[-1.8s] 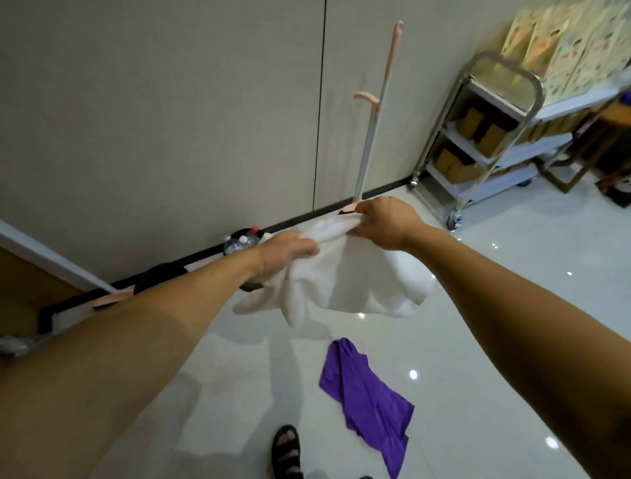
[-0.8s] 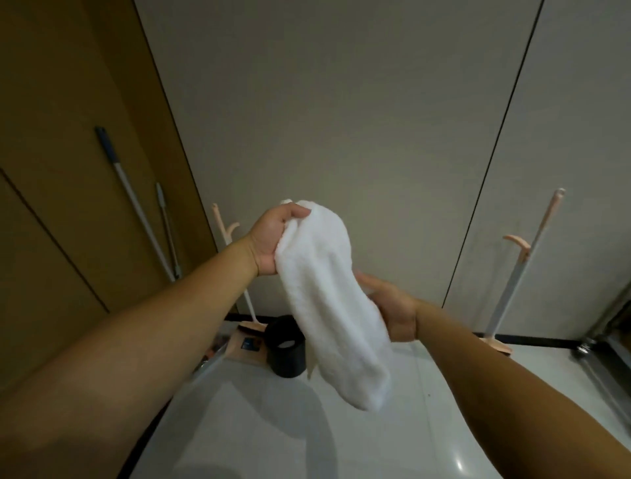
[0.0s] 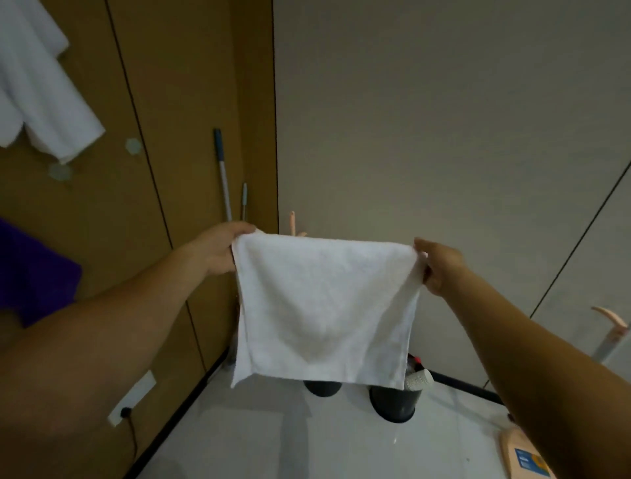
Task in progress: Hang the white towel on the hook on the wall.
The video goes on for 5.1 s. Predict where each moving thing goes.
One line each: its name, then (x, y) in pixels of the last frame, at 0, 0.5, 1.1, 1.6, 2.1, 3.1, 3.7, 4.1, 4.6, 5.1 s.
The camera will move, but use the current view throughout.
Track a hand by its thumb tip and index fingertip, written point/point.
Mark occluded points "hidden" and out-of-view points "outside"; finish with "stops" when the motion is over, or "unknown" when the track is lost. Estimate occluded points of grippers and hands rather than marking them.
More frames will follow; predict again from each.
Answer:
white towel: (325, 308) (279, 297) (293, 271) (301, 252) (305, 251) (244, 206) (222, 198) (199, 155) (172, 145) (135, 68)
left hand: (255, 230)/(260, 235) (214, 228)/(214, 232) (213, 219)/(210, 223) (208, 205)/(212, 202) (225, 215)/(215, 211) (166, 168)/(166, 166) (196, 154)/(187, 160) (154, 101)/(148, 100) (137, 72)/(132, 77) outside
right hand: (409, 244)/(412, 250) (377, 235)/(378, 232) (359, 209)/(362, 206) (358, 198)/(355, 191) (346, 203)/(352, 193) (287, 157)/(284, 157) (220, 142)/(231, 146) (197, 106)/(193, 108) (160, 88)/(157, 82) outside

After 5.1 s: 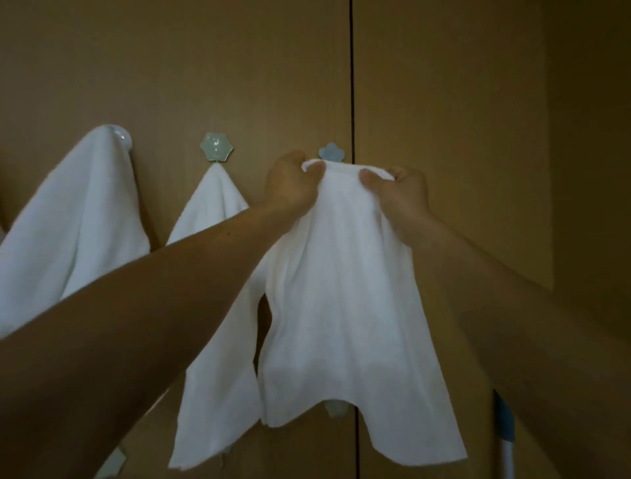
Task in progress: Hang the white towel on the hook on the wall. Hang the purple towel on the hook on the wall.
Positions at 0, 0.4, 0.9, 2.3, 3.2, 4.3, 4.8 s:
white towel: (350, 301) (346, 279) (353, 284) (373, 301) (217, 396) stops
left hand: (318, 158)/(316, 168) (316, 156)/(303, 161) (321, 198)/(297, 186) (351, 262)/(322, 251) outside/(365, 468) unknown
right hand: (362, 171)/(367, 174) (351, 163)/(361, 165) (350, 192)/(357, 180) (349, 261)/(356, 245) outside unknown

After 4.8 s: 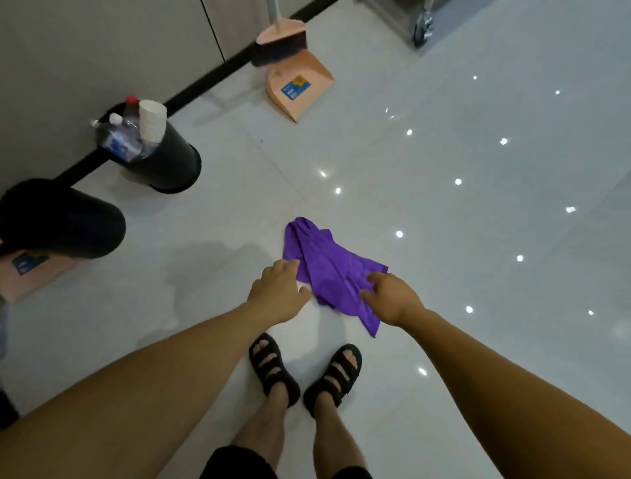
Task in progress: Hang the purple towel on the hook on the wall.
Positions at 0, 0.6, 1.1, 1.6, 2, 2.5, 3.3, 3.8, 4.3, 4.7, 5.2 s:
purple towel: (337, 272) (335, 266) (324, 256) (228, 216) outside hidden hidden hidden hidden hidden hidden
left hand: (307, 285)/(295, 260) (307, 285)/(303, 272) (306, 276)/(302, 250) (220, 195)/(202, 186) outside unknown
right hand: (361, 290)/(368, 279) (341, 288)/(347, 286) (325, 257)/(327, 264) (261, 200)/(273, 180) unknown

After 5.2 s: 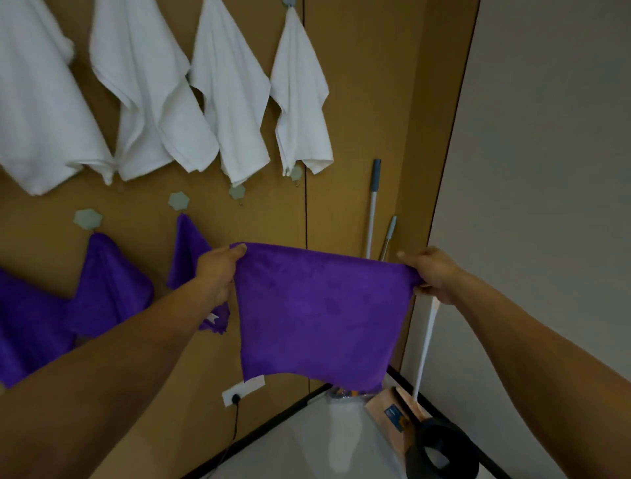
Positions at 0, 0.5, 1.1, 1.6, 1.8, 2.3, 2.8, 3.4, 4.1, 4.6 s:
purple towel: (320, 314) (316, 307) (315, 314) (263, 285) (251, 265) (250, 249) (245, 240) (253, 247) (256, 255) (252, 249)
left hand: (246, 245)/(243, 248) (225, 243)/(232, 252) (224, 233)/(217, 244) (228, 224)/(217, 235) (247, 238)/(245, 241) (233, 204)/(233, 211) (221, 203)/(217, 214) (234, 225)/(225, 217) (236, 243)/(239, 236) (251, 260)/(229, 243)
right hand: (395, 255)/(401, 265) (378, 253)/(395, 255) (340, 228)/(340, 233) (283, 227)/(293, 230) (279, 215)/(282, 220) (256, 202)/(261, 205) (249, 196)/(252, 200) (260, 224)/(264, 217) (255, 233)/(250, 231) (271, 255)/(275, 241)

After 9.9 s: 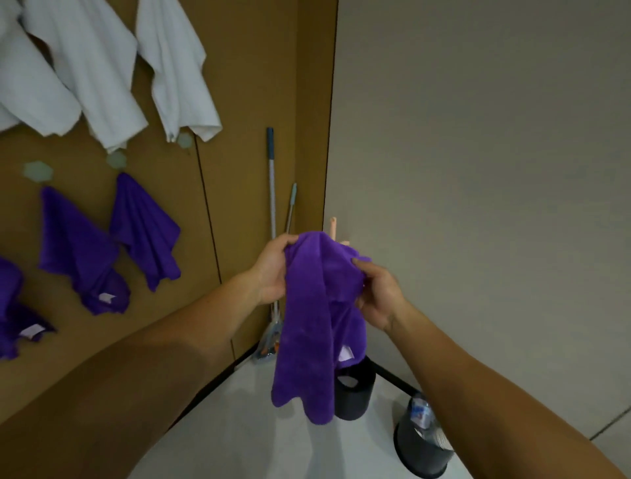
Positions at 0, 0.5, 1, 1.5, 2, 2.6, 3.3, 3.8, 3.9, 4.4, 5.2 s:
purple towel: (317, 316) (275, 295) (264, 275) (268, 271) (250, 284) (254, 289) (265, 285) (270, 265) (266, 263) (234, 247) (218, 215)
left hand: (301, 239)/(320, 247) (232, 255)/(235, 251) (195, 212)/(190, 228) (188, 235)/(184, 237) (160, 239)/(164, 238) (163, 228)/(165, 230) (219, 265)/(216, 262) (219, 228)/(205, 238) (215, 225)/(212, 228) (182, 199)/(182, 182) (192, 171)/(201, 169)
right hand: (347, 269)/(340, 269) (320, 240)/(320, 237) (319, 198)/(321, 196) (315, 209)/(312, 204) (310, 215)/(308, 212) (292, 223)/(296, 236) (308, 235)/(310, 230) (310, 201)/(310, 212) (307, 198)/(294, 198) (245, 185)/(257, 191) (225, 171)/(224, 171)

